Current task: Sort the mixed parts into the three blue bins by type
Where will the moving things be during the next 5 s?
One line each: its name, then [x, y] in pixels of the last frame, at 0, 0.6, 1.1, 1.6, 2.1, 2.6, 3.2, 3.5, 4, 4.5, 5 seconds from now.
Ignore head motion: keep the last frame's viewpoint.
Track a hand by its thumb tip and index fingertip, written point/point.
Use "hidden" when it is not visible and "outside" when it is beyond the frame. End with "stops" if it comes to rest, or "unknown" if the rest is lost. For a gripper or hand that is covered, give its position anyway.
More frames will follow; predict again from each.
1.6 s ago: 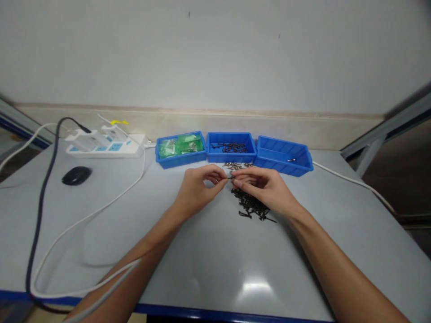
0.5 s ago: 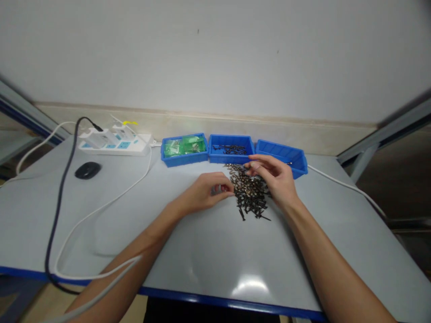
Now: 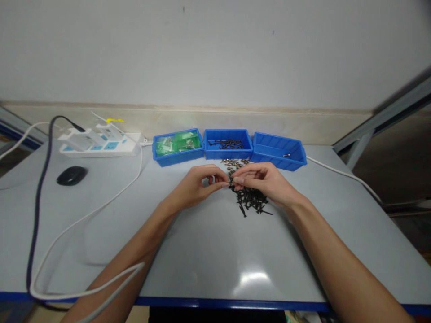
black screw: hidden hidden hidden hidden hidden [226, 186] [229, 181] [231, 177] [240, 170] hidden hidden
left hand: [228, 184]/[228, 186] [226, 190]/[230, 191] [224, 187]/[225, 189] [228, 184]/[225, 181] [232, 184]/[224, 179] [230, 195]/[230, 189] [225, 183]/[227, 184] [227, 180]/[228, 180] [233, 190]/[231, 185] [235, 196]/[238, 196] [226, 187]/[230, 188]
right hand: [235, 182]/[232, 178] [239, 166]/[241, 140] [240, 166]/[237, 156] [237, 169]/[234, 161] [232, 184]/[230, 180] [245, 162]/[241, 137] [248, 163]/[243, 150] [233, 178]/[230, 172] [237, 169]/[240, 175] [246, 165]/[244, 142] [247, 164]/[243, 149]

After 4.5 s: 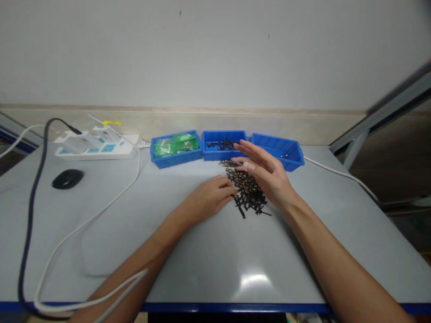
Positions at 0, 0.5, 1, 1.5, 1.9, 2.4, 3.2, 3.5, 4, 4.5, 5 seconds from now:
black screw: hidden [228, 190] [227, 175] [232, 179] hidden hidden hidden hidden hidden hidden hidden
black screw: hidden hidden hidden hidden hidden [229, 191] [226, 176] [229, 179] hidden hidden hidden
black screw: hidden hidden hidden hidden hidden hidden [220, 192] [220, 192] [220, 192] [219, 186] [219, 181]
left hand: [234, 197]/[237, 198] [225, 188]/[229, 189] [226, 177]/[225, 175] [229, 183]/[228, 183] [234, 203]/[239, 195] [226, 191]/[231, 193] [223, 177]/[225, 171] [226, 181]/[225, 173] [220, 184]/[223, 188] [220, 186]/[223, 190] [214, 185]/[223, 184]
right hand: [244, 165]/[242, 142] [245, 165]/[241, 150] [234, 177]/[231, 171] [233, 176]/[234, 180] [238, 170]/[236, 143] [241, 167]/[237, 149] [233, 176]/[229, 169] [231, 182]/[227, 179] [235, 175]/[237, 141] [238, 169]/[236, 153] [240, 167]/[237, 154]

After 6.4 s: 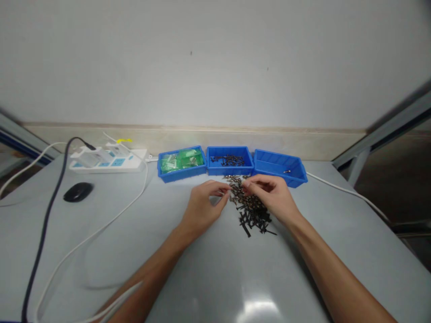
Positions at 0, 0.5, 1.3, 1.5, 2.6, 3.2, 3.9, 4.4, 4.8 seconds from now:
black screw: hidden hidden [241, 206] [251, 197] [243, 165] hidden hidden hidden hidden
black screw: hidden hidden hidden hidden [218, 200] [227, 190] [229, 195] hidden hidden
left hand: [229, 194]/[232, 191] [243, 222]/[244, 222] [236, 209]/[239, 211] [230, 204]/[233, 203] [213, 201]/[220, 200] [223, 193]/[224, 184] [225, 197]/[230, 190] [225, 192]/[226, 179] [228, 192]/[225, 177]
right hand: [241, 182]/[241, 186] [258, 200]/[259, 192] [247, 208]/[249, 208] [254, 199]/[253, 198] [247, 166]/[244, 166] [232, 193]/[228, 189] [230, 200]/[231, 194] [238, 183]/[239, 159] [231, 195]/[229, 188]

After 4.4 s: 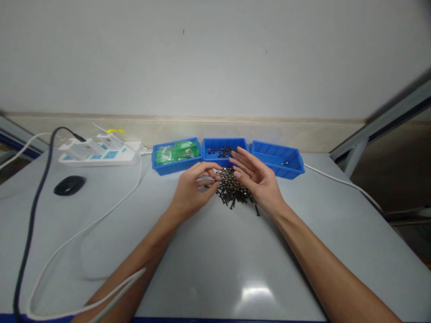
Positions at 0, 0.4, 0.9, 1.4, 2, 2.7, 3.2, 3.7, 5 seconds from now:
small silver fastener: hidden hidden hidden hidden [215, 184] [223, 184] [254, 173] [285, 162] [285, 162]
left hand: [221, 184]/[221, 170] [223, 183]/[221, 168] [211, 190]/[218, 185] [212, 187]/[217, 188] [210, 186]/[219, 183] [222, 186]/[221, 167] [214, 191]/[216, 190] stops
right hand: [233, 175]/[235, 150] [227, 186]/[225, 180] [239, 170]/[237, 152] [241, 169]/[239, 155] [240, 170]/[237, 158] [225, 190]/[220, 182] [262, 158]/[265, 150] [239, 171]/[236, 166] [237, 174]/[238, 153]

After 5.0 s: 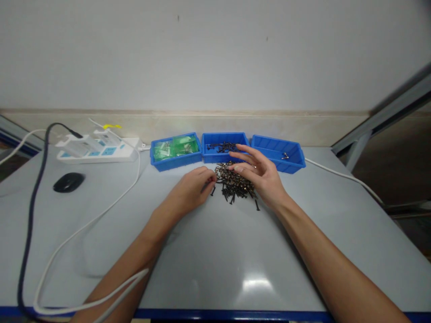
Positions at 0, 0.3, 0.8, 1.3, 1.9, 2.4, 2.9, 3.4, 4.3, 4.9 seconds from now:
black screw: [218, 182] [222, 176] [228, 172] hidden hidden hidden hidden hidden hidden hidden
black screw: hidden hidden hidden hidden hidden hidden [210, 187] [219, 178] [228, 172] hidden
left hand: [212, 183]/[216, 185] [219, 179]/[219, 177] [218, 185]/[221, 180] [212, 185]/[216, 188] [212, 176]/[221, 171] [210, 185]/[217, 185] [208, 190]/[212, 189] [218, 180]/[215, 176] [220, 185]/[225, 179] [213, 187]/[217, 188]
right hand: [236, 168]/[237, 147] [226, 178]/[223, 171] [230, 172]/[228, 165] [236, 172]/[238, 141] [232, 172]/[230, 158] [232, 172]/[229, 165] [232, 172]/[230, 164] [227, 177]/[225, 172] [230, 174]/[229, 167] [235, 169]/[235, 150]

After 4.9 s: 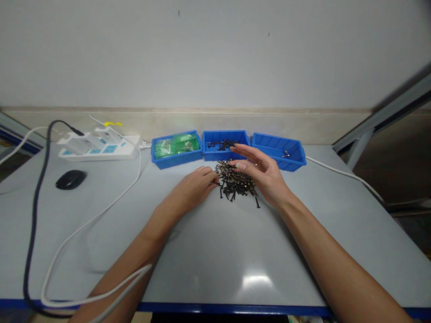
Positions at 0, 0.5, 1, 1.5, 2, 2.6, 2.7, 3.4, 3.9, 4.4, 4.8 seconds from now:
black screw: [218, 184] [223, 176] [228, 177] hidden hidden hidden hidden hidden hidden hidden hidden
small metal fastener: hidden hidden hidden hidden hidden [218, 179] [220, 175] [244, 155] hidden hidden hidden
left hand: [214, 184]/[218, 185] [218, 180]/[213, 178] [219, 185]/[220, 179] [214, 182]/[216, 185] [221, 177]/[221, 176] [216, 181]/[219, 181] [218, 178]/[220, 177] [218, 178]/[221, 177] [214, 180]/[217, 182] [218, 178]/[219, 175] [222, 180]/[217, 173]
right hand: [236, 166]/[236, 147] [227, 177]/[224, 172] [229, 180]/[228, 175] [236, 168]/[236, 144] [226, 180]/[223, 176] [235, 167]/[237, 139] [234, 167]/[231, 150] [247, 154]/[246, 152] [265, 145]/[257, 165] [245, 157]/[238, 169] [226, 179]/[225, 177]

